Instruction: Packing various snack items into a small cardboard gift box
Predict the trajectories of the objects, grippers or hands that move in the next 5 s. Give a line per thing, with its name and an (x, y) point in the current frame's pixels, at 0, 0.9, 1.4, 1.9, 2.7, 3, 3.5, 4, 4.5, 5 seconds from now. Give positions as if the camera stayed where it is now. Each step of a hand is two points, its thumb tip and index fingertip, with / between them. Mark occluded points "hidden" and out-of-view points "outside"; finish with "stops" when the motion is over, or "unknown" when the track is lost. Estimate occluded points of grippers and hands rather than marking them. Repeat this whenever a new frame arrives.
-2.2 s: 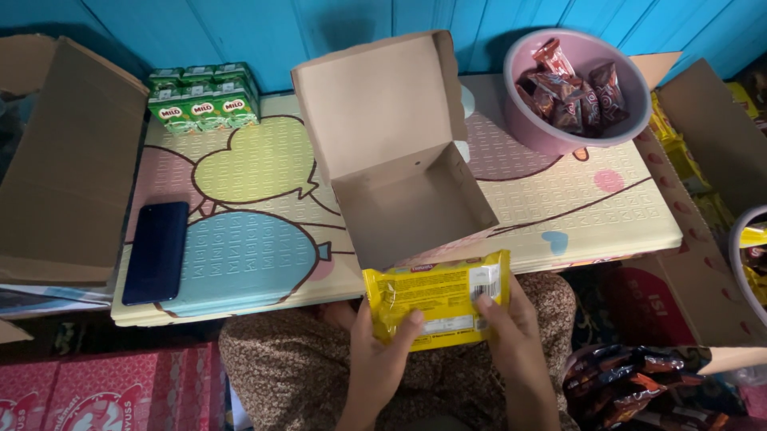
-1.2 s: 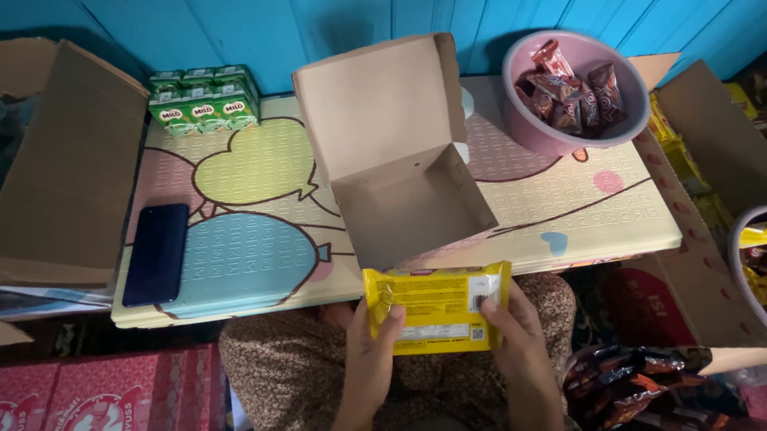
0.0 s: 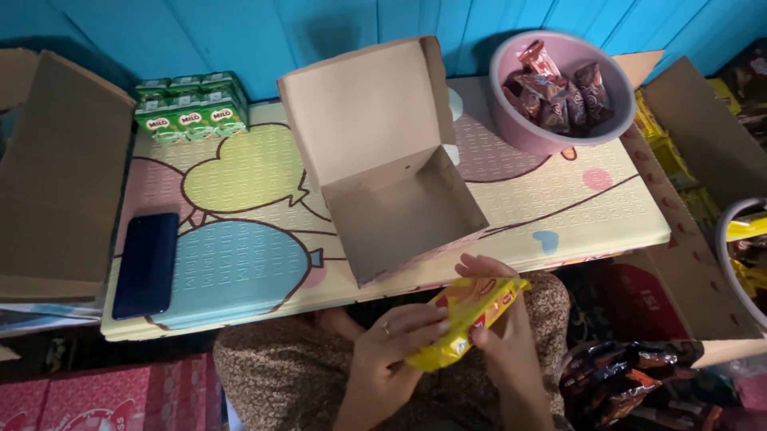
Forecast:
yellow Nabati wafer packet: (467, 321) (468, 322) (472, 333) (439, 314) (423, 300) (433, 235) (400, 203) (395, 205) (397, 206) (389, 206)
left hand: (433, 354)/(447, 328) (430, 361)/(455, 341) (448, 372)/(465, 364) (423, 343)/(423, 338) (405, 322)/(400, 311) (353, 292)/(342, 267) (366, 292)/(367, 269) (360, 289)/(364, 269) stops
right hand: (469, 329)/(476, 260) (517, 289)/(475, 260) (533, 302)/(486, 259) (495, 332)/(508, 268) (473, 310)/(480, 272) (479, 246)/(485, 222) (429, 200)/(425, 185) (413, 203)/(414, 192) (419, 233)/(418, 186) (408, 226)/(410, 191)

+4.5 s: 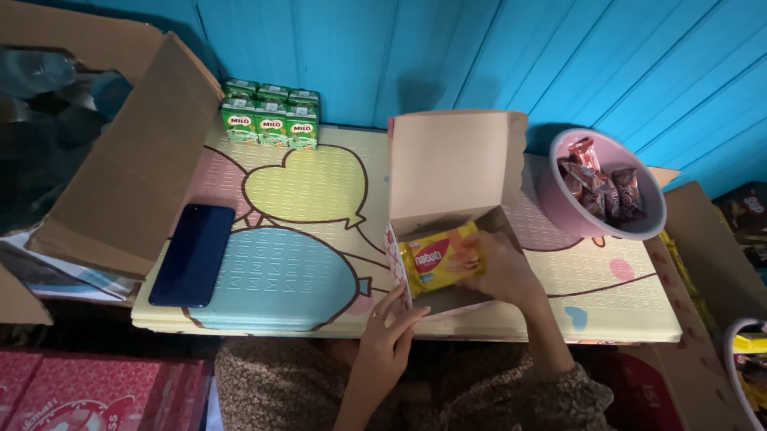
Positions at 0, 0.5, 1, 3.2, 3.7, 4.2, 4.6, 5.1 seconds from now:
yellow Nabati wafer packet: (442, 255) (434, 253) (430, 254) (420, 247) stops
small cardboard gift box with lid: (449, 223) (451, 222) (454, 223) hidden hidden (446, 217) (466, 218) (469, 222)
right hand: (464, 286)/(472, 242) (454, 277)/(463, 244) (453, 277)/(460, 243) outside outside outside outside outside

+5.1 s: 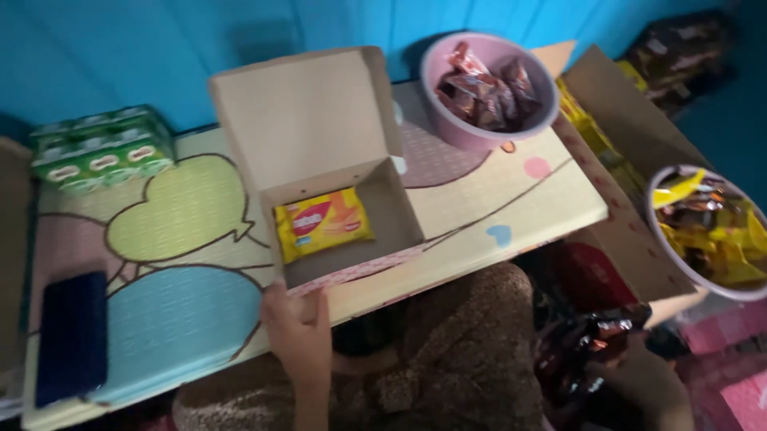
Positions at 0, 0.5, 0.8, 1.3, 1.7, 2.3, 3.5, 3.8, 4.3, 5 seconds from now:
navy and brown Arden cookie packet: hidden (591, 305) (479, 299) (374, 235) (368, 241) (377, 279) (379, 294) (372, 295) (375, 299) (374, 309)
left hand: (323, 297)/(279, 283) (317, 311)/(269, 300) (357, 330)/(358, 298) (343, 270)/(325, 252) (343, 266)/(321, 253) (331, 299)/(346, 287) (306, 317)/(339, 300) (331, 320)/(331, 296) (343, 320)/(337, 306) (345, 326)/(338, 318)
right hand: (598, 369)/(620, 351) (601, 311)/(622, 307) (535, 265)/(514, 265) (447, 198)/(417, 215) (397, 222)/(404, 216) (397, 279)/(392, 262) (451, 270)/(428, 255) (433, 275)/(413, 263) (406, 298)/(412, 271) (425, 311)/(441, 247)

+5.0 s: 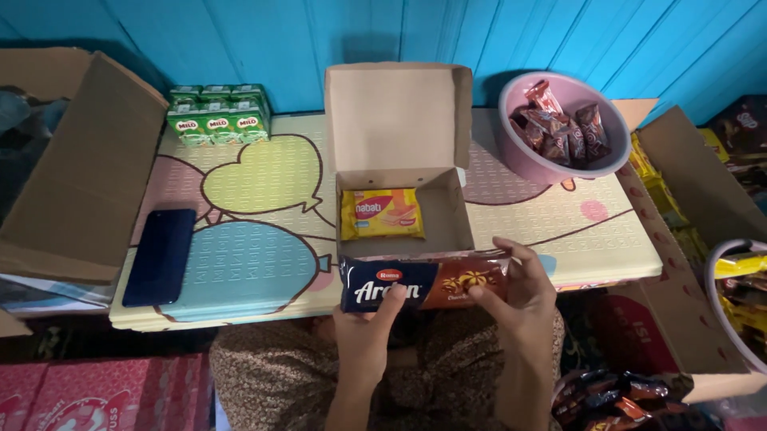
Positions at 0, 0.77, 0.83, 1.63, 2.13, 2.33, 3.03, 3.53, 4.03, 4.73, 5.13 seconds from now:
navy and brown Arden cookie packet: (425, 283) (441, 292) (441, 292) (442, 293) (435, 293) (429, 288) (425, 287) (425, 286) (425, 287) (431, 283) (436, 284)
left hand: (396, 292)/(390, 285) (414, 302)/(412, 302) (413, 301)/(411, 300) (384, 297)/(398, 283) (374, 296)/(390, 285) (368, 296)/(383, 282) (365, 297)/(381, 282) (364, 297)/(380, 282) (363, 297)/(380, 284) (374, 296)/(385, 282) (348, 291)/(369, 301)
right hand: (472, 292)/(497, 239) (485, 278)/(498, 253) (488, 277)/(498, 253) (514, 263)/(498, 253) (527, 269)/(497, 245) (528, 275)/(497, 247) (515, 281)/(493, 262) (514, 279)/(493, 263) (513, 282)/(491, 263) (517, 277)/(496, 257) (521, 274)/(499, 258)

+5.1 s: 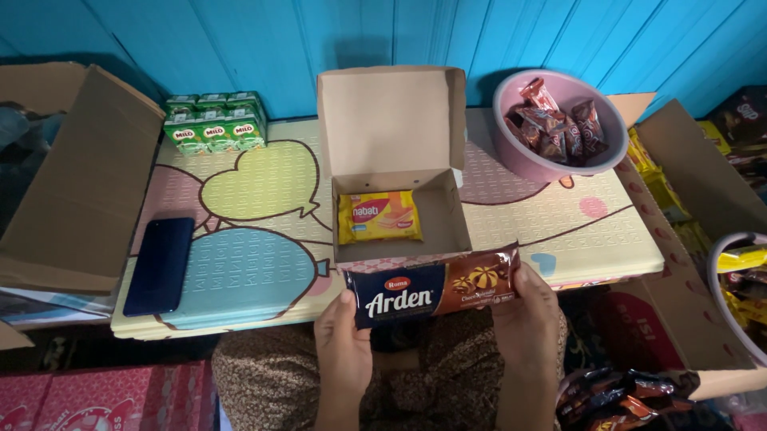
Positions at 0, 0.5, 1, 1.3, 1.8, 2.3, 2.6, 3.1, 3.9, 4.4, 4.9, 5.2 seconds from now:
left hand: (346, 296)/(368, 306) (351, 295)/(377, 285) (341, 291)/(363, 276) (343, 290)/(364, 277) (343, 290)/(360, 282) (349, 294)/(363, 280) (355, 295)/(368, 278) (358, 294)/(363, 263) (360, 299)/(352, 255) (378, 310)/(365, 263) (397, 318)/(378, 270) (397, 317)/(385, 274)
right hand: (519, 276)/(497, 260) (530, 275)/(500, 261) (524, 270)/(492, 262) (521, 272)/(508, 260) (516, 268)/(510, 250) (516, 271)/(500, 249) (509, 270)/(495, 250) (498, 281)/(495, 248) (491, 298)/(506, 243) (486, 303)/(509, 245) (483, 312)/(494, 259) (476, 308)/(490, 258)

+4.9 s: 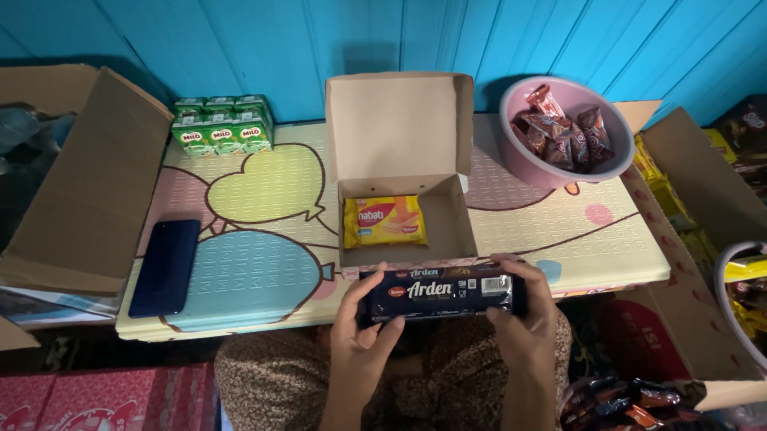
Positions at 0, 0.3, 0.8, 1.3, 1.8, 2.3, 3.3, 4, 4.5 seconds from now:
left hand: (403, 324)/(384, 276) (402, 323)/(390, 280) (404, 324)/(396, 286) (408, 317)/(400, 308) (398, 306)/(392, 302) (391, 307)/(390, 299) (396, 315)/(396, 302) (398, 318)/(398, 296) (397, 320)/(396, 295)
right hand: (489, 319)/(500, 266) (481, 316)/(496, 265) (486, 313)/(498, 269) (492, 300)/(492, 268) (486, 301)/(485, 282) (485, 295)/(486, 288) (498, 294)/(496, 294) stops

